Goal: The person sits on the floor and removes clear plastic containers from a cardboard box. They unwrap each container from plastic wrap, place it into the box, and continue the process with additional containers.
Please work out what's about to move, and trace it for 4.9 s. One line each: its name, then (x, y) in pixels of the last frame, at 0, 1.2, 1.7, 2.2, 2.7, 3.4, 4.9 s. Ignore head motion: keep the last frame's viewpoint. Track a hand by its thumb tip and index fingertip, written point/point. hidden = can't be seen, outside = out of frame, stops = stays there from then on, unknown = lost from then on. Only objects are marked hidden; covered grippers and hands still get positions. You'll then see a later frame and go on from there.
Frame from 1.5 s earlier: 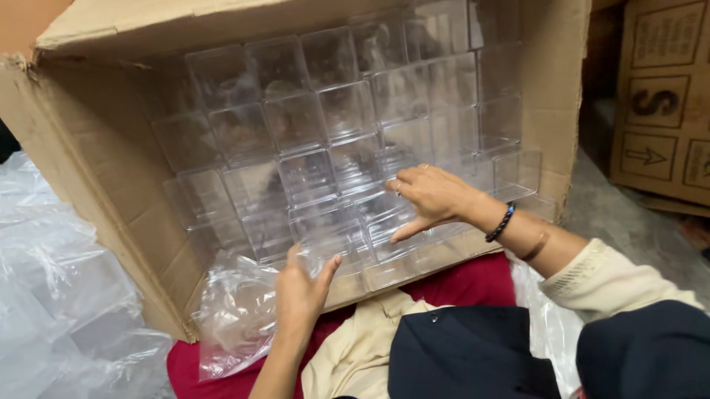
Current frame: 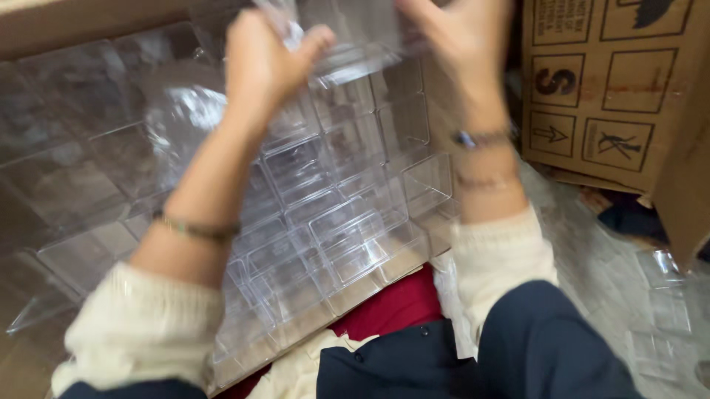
clear plastic bag: (186, 122) (60, 379) outside outside (133, 231) outside (41, 321)
row of clear plastic containers: (355, 39) (358, 251) (346, 252) (324, 258) stops
row of clear plastic containers: (321, 88) (321, 88) (321, 88) (321, 88) (330, 91) (293, 153) (305, 171)
left hand: (338, 44)/(297, 46) (240, 276)/(190, 286) (232, 315)/(187, 313) (210, 321)/(183, 325) (237, 133)/(201, 153) (99, 292)/(49, 268) (193, 237)/(151, 260)
right hand: (427, 15)/outside (442, 209)/(500, 171) (432, 205)/(479, 170) (449, 183)/(488, 155) (371, 70)/(432, 44) (451, 153)/(532, 76) (373, 160)/(420, 104)

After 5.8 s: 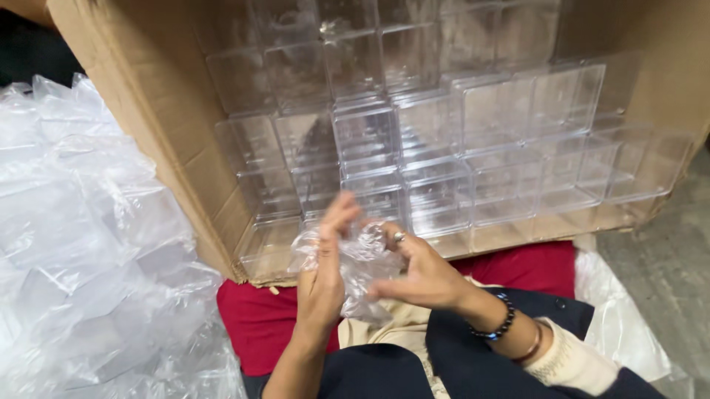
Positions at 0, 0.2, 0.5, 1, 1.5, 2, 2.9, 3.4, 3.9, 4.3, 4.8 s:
clear plastic bag: (353, 264) (343, 284) (384, 279) (391, 283) (395, 278) (387, 338) (403, 275) (226, 221) hidden hidden hidden
plastic-wrapped clear container: hidden hidden hidden hidden hidden hidden hidden hidden hidden (217, 396) (191, 367)
left hand: (322, 228)/(348, 211) (296, 240)/(323, 225) (370, 256)/(367, 248) (375, 260)/(372, 275) (369, 257)/(375, 276) (290, 267)/(316, 263) (354, 232)/(357, 233) (162, 247)/(172, 238) outside outside (178, 394)/outside
right hand: (376, 289)/(373, 232) (369, 283)/(367, 262) (398, 249)/(391, 243) (412, 251)/(405, 247) (421, 251)/(415, 258) (444, 273)/(440, 263) (430, 238)/(426, 231) (300, 272)/(302, 268) (341, 292)/(342, 288) outside/(196, 370) (182, 387)/(153, 334)

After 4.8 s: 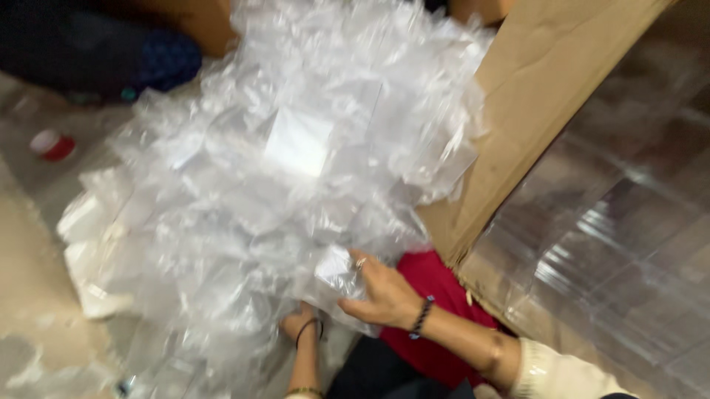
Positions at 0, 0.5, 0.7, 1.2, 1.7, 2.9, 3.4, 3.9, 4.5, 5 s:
plastic-wrapped clear container: (336, 277) (361, 27) (373, 33) (373, 33) hidden hidden hidden hidden hidden hidden
left hand: (303, 279)/(276, 309) (348, 245)/(369, 257) (347, 231)/(374, 238) (337, 241)/(366, 245) (423, 277)/(419, 263) outside outside outside outside outside
right hand: (341, 295)/(352, 239) (348, 22)/outside (343, 38)/outside (451, 340)/(458, 301) outside outside outside outside outside outside

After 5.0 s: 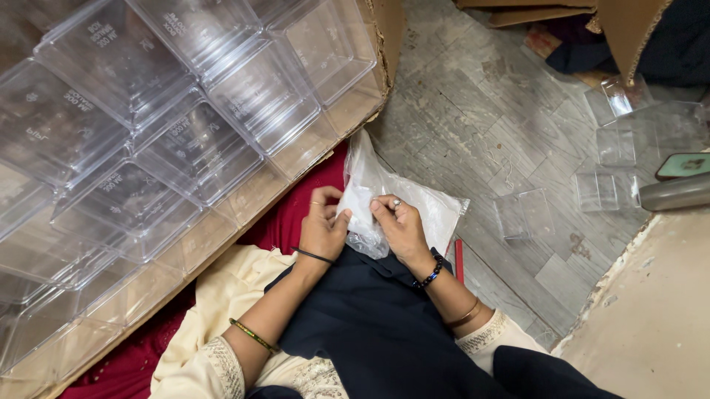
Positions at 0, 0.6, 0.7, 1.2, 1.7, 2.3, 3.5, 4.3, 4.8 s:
left hand: (348, 210)/(340, 198) (354, 203)/(350, 206) (350, 204)/(351, 208) (344, 202)/(350, 208) (349, 202)/(347, 208) (341, 204)/(345, 212) (357, 202)/(343, 213) (350, 209)/(341, 194) (355, 208)/(360, 191)
right hand: (375, 205)/(370, 207) (382, 201)/(377, 206) (383, 199)/(378, 205) (365, 204)/(371, 210) (385, 201)/(379, 204) (362, 208)/(366, 214) (369, 203)/(373, 220) (390, 189)/(376, 189) (369, 202)/(373, 186)

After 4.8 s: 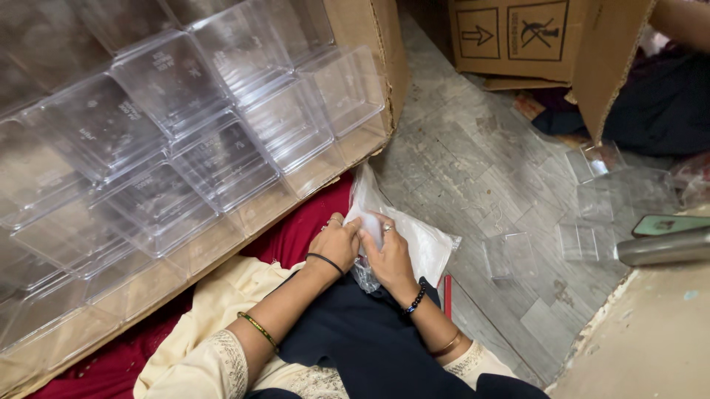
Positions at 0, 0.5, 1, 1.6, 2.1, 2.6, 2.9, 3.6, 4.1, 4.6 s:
bundle of whitish plastic bags: (369, 227) (367, 222) (366, 229) (367, 234) (366, 234) (367, 237) (365, 237) (389, 229) (383, 255) (378, 249)
left hand: (355, 235)/(361, 220) (355, 231)/(358, 225) (354, 233)/(358, 248) (351, 237)/(352, 248) (354, 239)/(354, 245) (353, 241)/(351, 248) (351, 241)/(347, 248) (373, 239)/(375, 219) (382, 206)/(372, 209) (384, 219)/(381, 208)
right hand: (369, 230)/(374, 216) (371, 245)/(363, 231) (374, 237)/(364, 233) (373, 237)/(366, 238) (373, 237)/(365, 237) (384, 229)/(376, 230) (370, 235)/(364, 227) (401, 224)/(391, 214) (394, 249)/(381, 247) (413, 243)/(397, 249)

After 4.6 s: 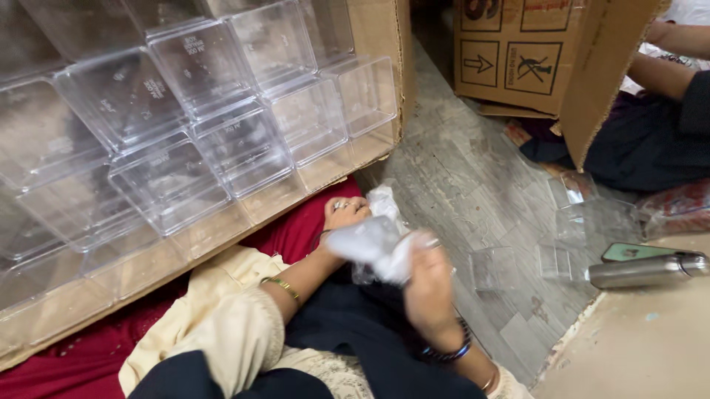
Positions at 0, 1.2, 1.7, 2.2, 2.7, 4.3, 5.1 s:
bundle of whitish plastic bags: (377, 249) (265, 248) (133, 311) (137, 279) (165, 236) (182, 225) (165, 227)
left hand: (379, 225)/(377, 214) (208, 270)/(266, 218) outside/(51, 273) (91, 280)/(104, 256) (185, 246)/(201, 221) (170, 242)/(183, 210) (195, 260)/(195, 233)
right hand: (411, 247)/(395, 251) (333, 151)/(326, 171) (251, 198)/(261, 228) (209, 330)/(226, 314) (247, 339)/(262, 319) (236, 251)/(237, 278) (216, 261)/(227, 284)

